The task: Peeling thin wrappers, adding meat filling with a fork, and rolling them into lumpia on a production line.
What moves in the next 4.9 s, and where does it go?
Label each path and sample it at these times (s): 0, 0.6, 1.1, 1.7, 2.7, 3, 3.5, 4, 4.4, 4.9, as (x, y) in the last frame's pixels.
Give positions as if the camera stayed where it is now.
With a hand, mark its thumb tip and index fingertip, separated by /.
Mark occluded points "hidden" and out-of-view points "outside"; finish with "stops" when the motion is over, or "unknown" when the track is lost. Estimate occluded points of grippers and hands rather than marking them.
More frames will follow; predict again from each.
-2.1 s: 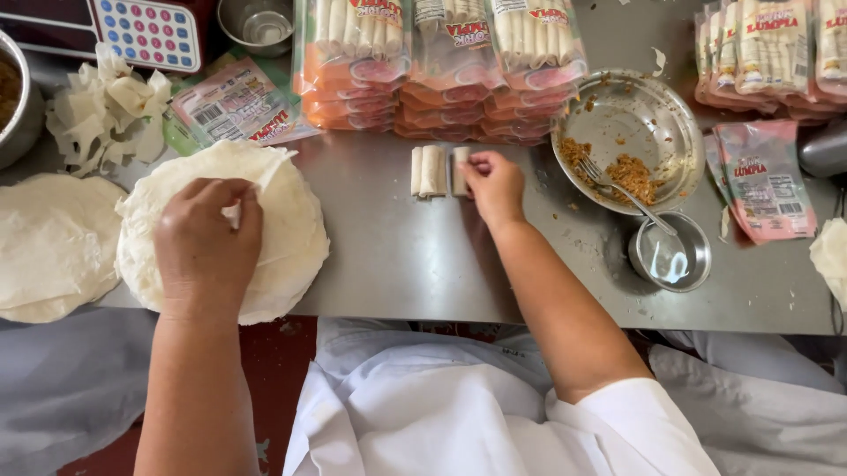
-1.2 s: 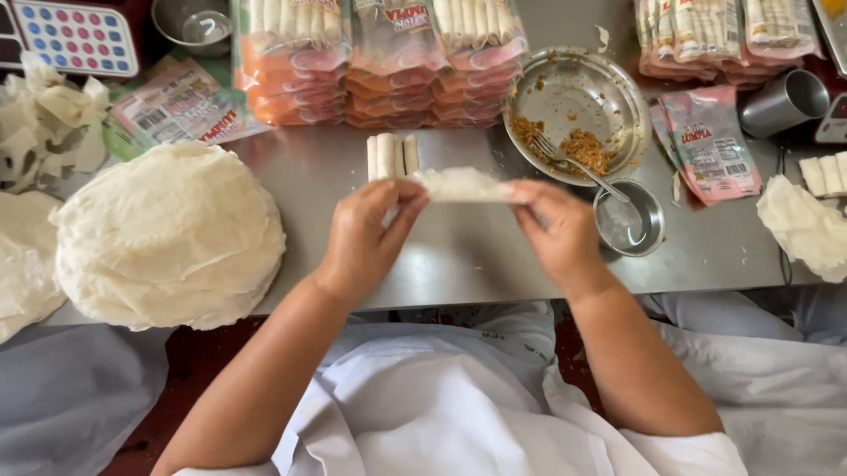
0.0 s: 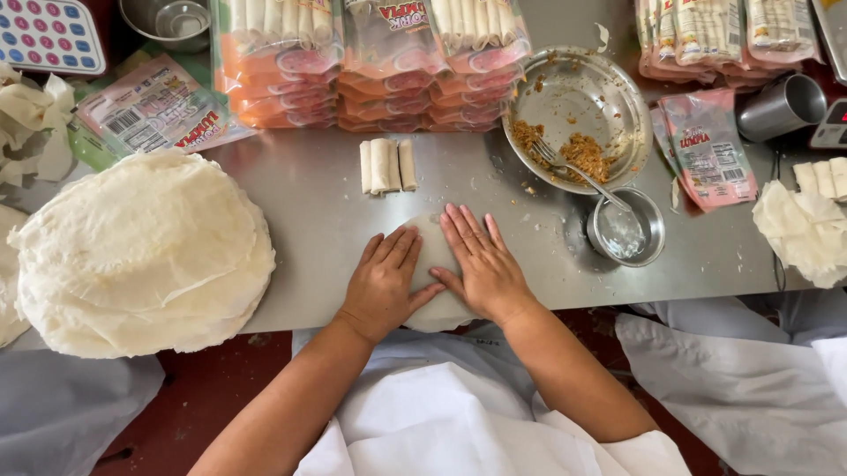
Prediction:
thin lumpia wrapper: (434, 271) (434, 271) (434, 271) (434, 271) (434, 271) (434, 271) (454, 253) (441, 256) (442, 255) (442, 249)
metal fork: (580, 175) (563, 167) (553, 155) (564, 173) (481, 283) (510, 228) (590, 164) stops
left hand: (442, 285)/(421, 241) (479, 289)/(475, 233) (480, 311)/(472, 241) (422, 319)/(426, 312) (419, 308)/(418, 308) (424, 315)/(424, 310) (442, 248)/(439, 227) (416, 288)/(418, 269) (413, 272)/(411, 273) (432, 276)/(425, 248)
right hand: (430, 273)/(442, 219) (585, 183)/(589, 187) (570, 181)/(566, 167) (592, 195)/(579, 181) (517, 290)/(502, 287) (542, 253)/(527, 235) (517, 237)/(509, 225) (466, 284)/(459, 273) (476, 281)/(470, 265) (458, 286)/(444, 269)

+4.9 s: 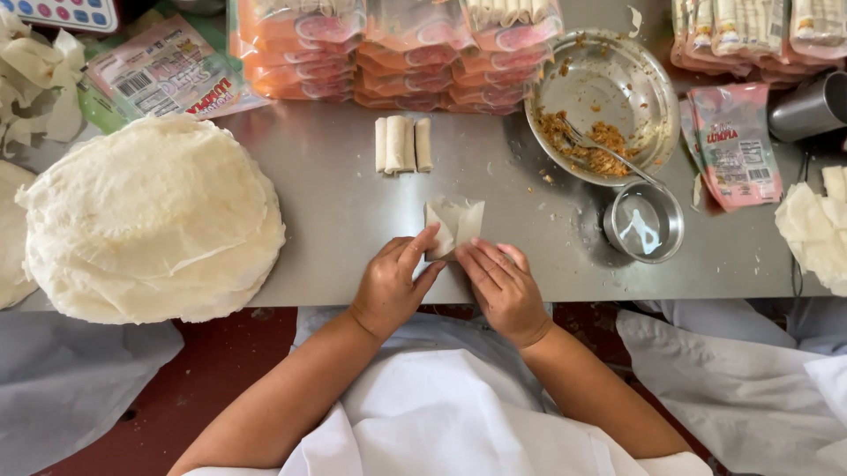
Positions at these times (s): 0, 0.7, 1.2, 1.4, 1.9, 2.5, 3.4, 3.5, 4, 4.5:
thin lumpia wrapper: (453, 231) (457, 237) (456, 224) (455, 219) (456, 205) (450, 221) hidden hidden hidden hidden
thin lumpia wrapper: hidden hidden hidden hidden hidden hidden hidden hidden (166, 216) (173, 183)
left hand: (441, 258)/(436, 229) (447, 253)/(450, 242) (443, 235)/(436, 230) (442, 211)/(441, 210) (440, 195)/(438, 194) (444, 231)/(450, 214) (418, 121)/(401, 115) (422, 115)/(405, 109) (235, 247)/(214, 230) (158, 205)/(157, 197)
right hand: (468, 270)/(455, 252) (454, 261)/(460, 236) (474, 241)/(467, 231) (481, 225)/(469, 215) (475, 206)/(472, 198) (460, 232)/(460, 213) (454, 234)/(460, 209) (455, 234)/(461, 210) (455, 237)/(456, 217) (455, 236)/(456, 220)

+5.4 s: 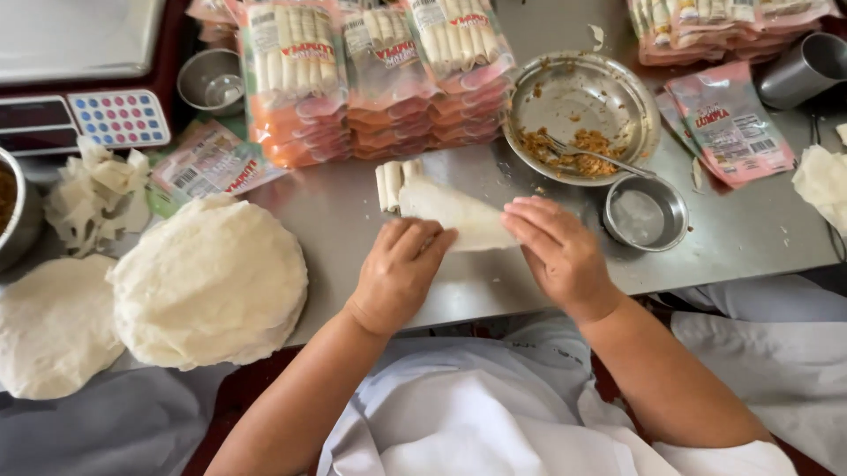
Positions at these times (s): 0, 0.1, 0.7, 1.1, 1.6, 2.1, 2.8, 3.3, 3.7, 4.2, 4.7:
thin lumpia wrapper: (457, 216) (459, 224) (463, 272) (456, 274) (454, 274) (462, 272) stops
metal fork: (598, 157) (598, 157) (598, 157) (598, 157) (598, 157) (598, 157) (598, 157) (598, 157) (598, 158) (566, 155) (573, 158)
left hand: (451, 241)/(452, 234) (450, 273)/(455, 265) (459, 270)/(446, 245) (462, 274)/(439, 227) (438, 224)/(442, 222) (449, 248)/(453, 241) (438, 252)/(451, 224) (463, 316)/(452, 265) (443, 318)/(451, 307) stops
right hand: (509, 232)/(498, 220) (513, 261)/(496, 248) (582, 216)/(597, 188) (461, 252)/(458, 226) (459, 254)/(463, 236) (455, 259)/(460, 226) (465, 252)/(472, 226) (567, 184)/(567, 175) (612, 166)/(618, 168) (602, 179)/(581, 161) (604, 177)/(587, 162)

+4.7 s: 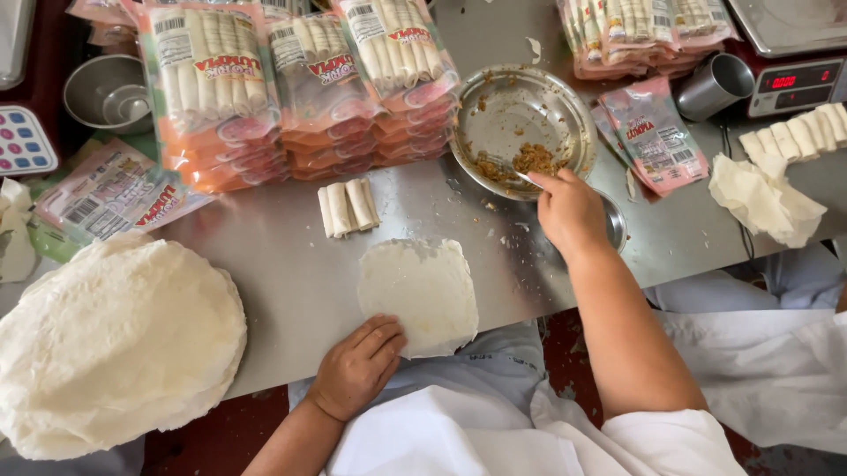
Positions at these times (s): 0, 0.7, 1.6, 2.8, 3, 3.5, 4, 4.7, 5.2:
thin lumpia wrapper: (418, 297) (418, 297) (418, 297) (412, 282) (410, 277) (407, 275) (409, 271) (412, 267) (410, 258)
metal fork: (519, 173) (516, 185) (446, 311) (511, 161) stops
left hand: (400, 350)/(404, 338) (401, 351)/(403, 340) (394, 338)/(396, 336) (399, 317)/(399, 301) (394, 297)/(387, 291) (382, 302)/(385, 295) (412, 296)/(415, 290) (407, 276)/(403, 275) (397, 261)/(398, 259)
right hand: (549, 192)/(532, 177) (538, 204)/(523, 188) (480, 316)/(465, 312) (434, 313)/(430, 299) (434, 292)/(436, 287) (447, 296)/(434, 290) (434, 306)/(419, 298) (418, 294)/(425, 287) (437, 265)/(424, 258)

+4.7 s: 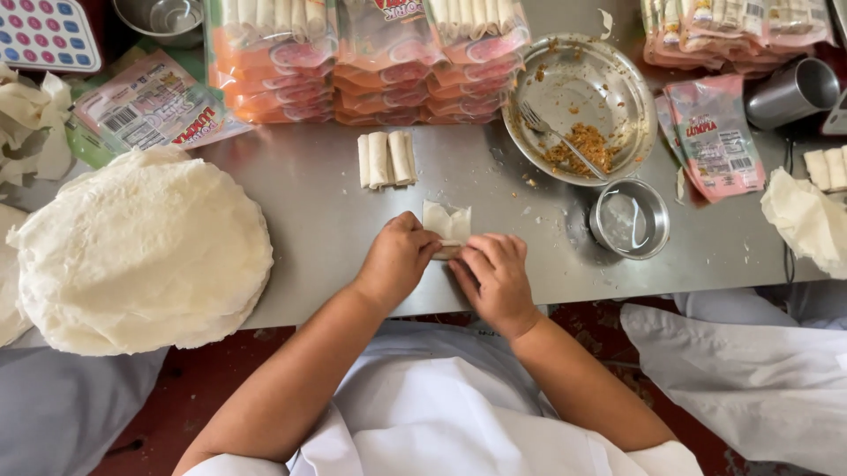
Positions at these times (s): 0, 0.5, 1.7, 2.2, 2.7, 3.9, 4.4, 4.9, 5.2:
thin lumpia wrapper: (447, 234) (447, 225) (438, 241) (388, 225) (383, 228) hidden hidden hidden hidden
bunch of rolled lumpia: (386, 159) (386, 159) (386, 159) (386, 159) (399, 224) (349, 221) (362, 221) (342, 236) (334, 224)
left hand: (439, 243)/(434, 241) (432, 226)/(433, 223) (440, 258)/(435, 242) (377, 227)/(387, 216) (389, 224)/(385, 216) (321, 199)/(334, 187) (341, 208)/(345, 191) (360, 216)/(355, 203) (354, 203)/(344, 186)
right hand: (449, 262)/(458, 256) (471, 236)/(460, 227) (434, 219)/(430, 214) (417, 162)/(408, 146) (406, 221)/(406, 196) (372, 205)/(374, 164) (352, 242)/(363, 190) (375, 171)/(343, 164) (368, 161)/(358, 136)

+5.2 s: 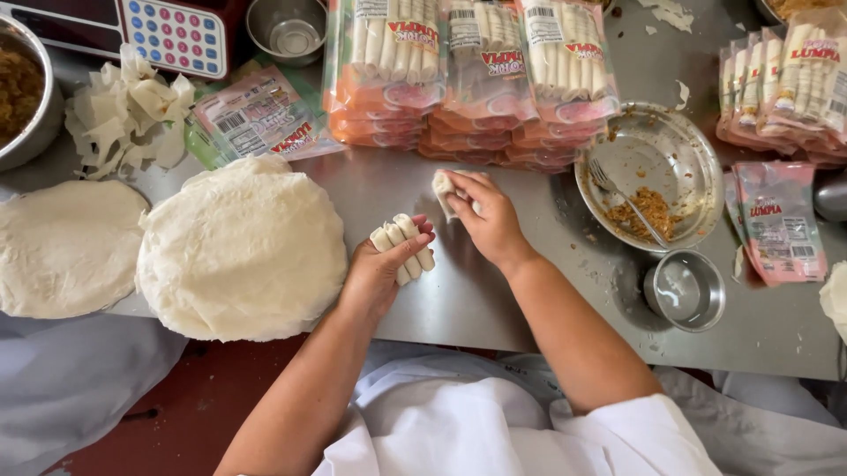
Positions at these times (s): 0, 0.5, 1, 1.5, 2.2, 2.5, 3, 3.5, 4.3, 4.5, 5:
bunch of rolled lumpia: (402, 249) (411, 250) (422, 250) (462, 263) (540, 261) (579, 302) (598, 353) (590, 359) (591, 365) (602, 373) (572, 400)
partly filled pink and clear lumpia pouch: (487, 61) (487, 61) (487, 61) (487, 61) (487, 61) (487, 61) (487, 59) (487, 56) (559, 189) (555, 278) (534, 288)
left hand: (433, 236)/(423, 217) (428, 236)/(421, 235) (441, 235)/(434, 234) (483, 244)/(476, 247) (552, 230)/(554, 254) (524, 162)/(527, 121) (449, 86)/(454, 81) (462, 89)/(479, 57) (558, 111)/(544, 127) (513, 287)/(544, 238) (532, 356)/(554, 341)
right hand: (447, 197)/(443, 174) (448, 246)/(432, 217) (501, 217)/(493, 203) (498, 261)/(495, 231) (527, 288)/(576, 243) (575, 329)/(624, 288) (600, 382)/(633, 339) (591, 385)/(622, 342) (594, 396)/(624, 349) (602, 402)/(638, 358) (572, 435)/(599, 378)

